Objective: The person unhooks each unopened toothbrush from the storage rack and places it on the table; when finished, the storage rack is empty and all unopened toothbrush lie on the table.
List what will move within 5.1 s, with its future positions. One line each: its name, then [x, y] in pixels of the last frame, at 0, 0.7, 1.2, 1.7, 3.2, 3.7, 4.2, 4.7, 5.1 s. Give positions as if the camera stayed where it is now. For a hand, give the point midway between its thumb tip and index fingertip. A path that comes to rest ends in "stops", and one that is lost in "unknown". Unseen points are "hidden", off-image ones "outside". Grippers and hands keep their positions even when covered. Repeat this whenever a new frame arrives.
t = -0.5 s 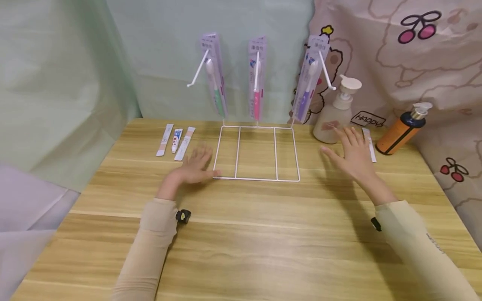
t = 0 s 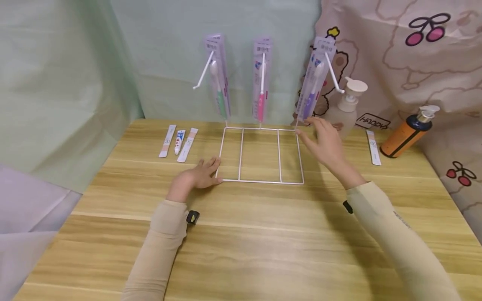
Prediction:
packaged green toothbrush: [219, 79] [219, 79] [219, 79] [218, 78] [215, 129] [250, 195] [235, 227] [227, 238] [226, 239]
right hand: [295, 126] [260, 108] [216, 101] [209, 104] [222, 169] [242, 217] [227, 243] [222, 255] [227, 251]

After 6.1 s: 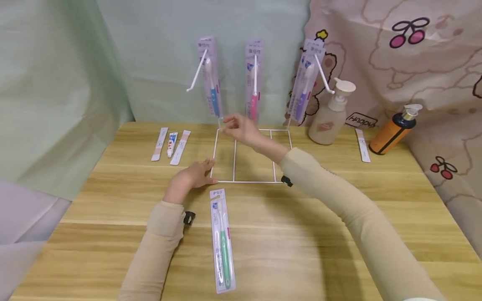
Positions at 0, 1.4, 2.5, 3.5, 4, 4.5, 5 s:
packaged blue toothbrush: [211, 79] [207, 84] [215, 118] [243, 171] [258, 226] [248, 237] [245, 239]
right hand: [214, 127] [195, 105] [223, 148] [239, 196] [252, 241] [240, 254] [241, 261]

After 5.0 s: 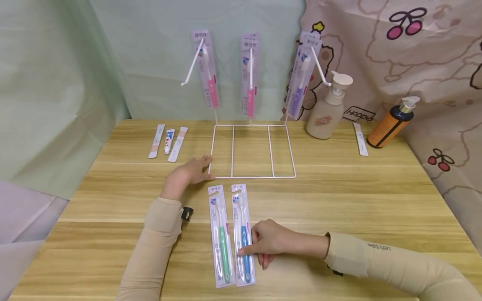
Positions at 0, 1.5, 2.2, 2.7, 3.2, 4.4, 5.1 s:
packaged pink toothbrush: [209, 71] [209, 71] [206, 70] [208, 74] [215, 88] [209, 125] [230, 167]
right hand: [239, 255] [211, 106] [199, 92] [205, 107] [221, 120] [220, 162] [237, 197]

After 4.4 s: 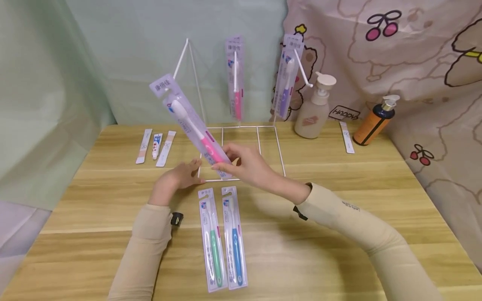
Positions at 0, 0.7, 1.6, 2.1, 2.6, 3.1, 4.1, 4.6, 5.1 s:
packaged pink toothbrush: [194, 128] [218, 169] [266, 229] [258, 232] stops
right hand: [207, 164] [225, 199] [260, 249] [251, 255] [254, 256] [257, 210] [235, 114] [228, 113] [221, 114]

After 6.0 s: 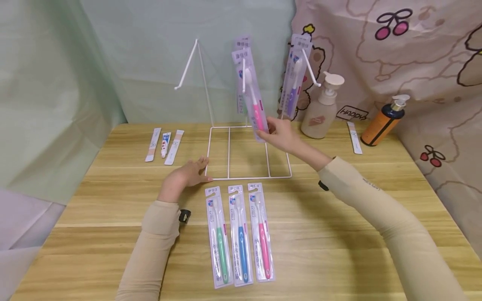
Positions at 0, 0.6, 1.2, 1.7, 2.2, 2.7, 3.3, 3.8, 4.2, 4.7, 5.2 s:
packaged pink toothbrush: [251, 95] [264, 109] [264, 128] [272, 170] [290, 221] [290, 230] [286, 227] stops
right hand: [250, 129] [271, 147] [278, 173] [285, 210] [287, 251] [287, 257] [287, 257] [286, 243] [271, 184] [250, 125] [240, 98]

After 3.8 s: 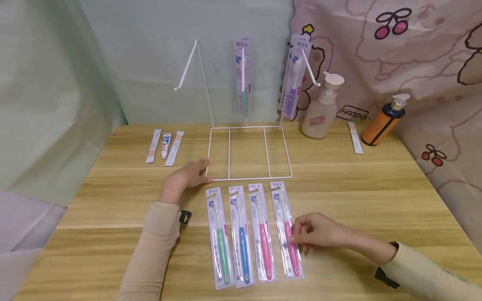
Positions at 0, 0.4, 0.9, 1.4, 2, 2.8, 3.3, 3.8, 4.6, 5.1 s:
packaged green toothbrush: [244, 78] [244, 78] [244, 78] [244, 78] [243, 78] [250, 93] [251, 111] [251, 131] [280, 170] [312, 208]
right hand: [287, 243] [271, 184] [250, 125] [239, 99] [235, 105] [250, 125] [249, 144] [246, 168] [270, 195] [298, 225]

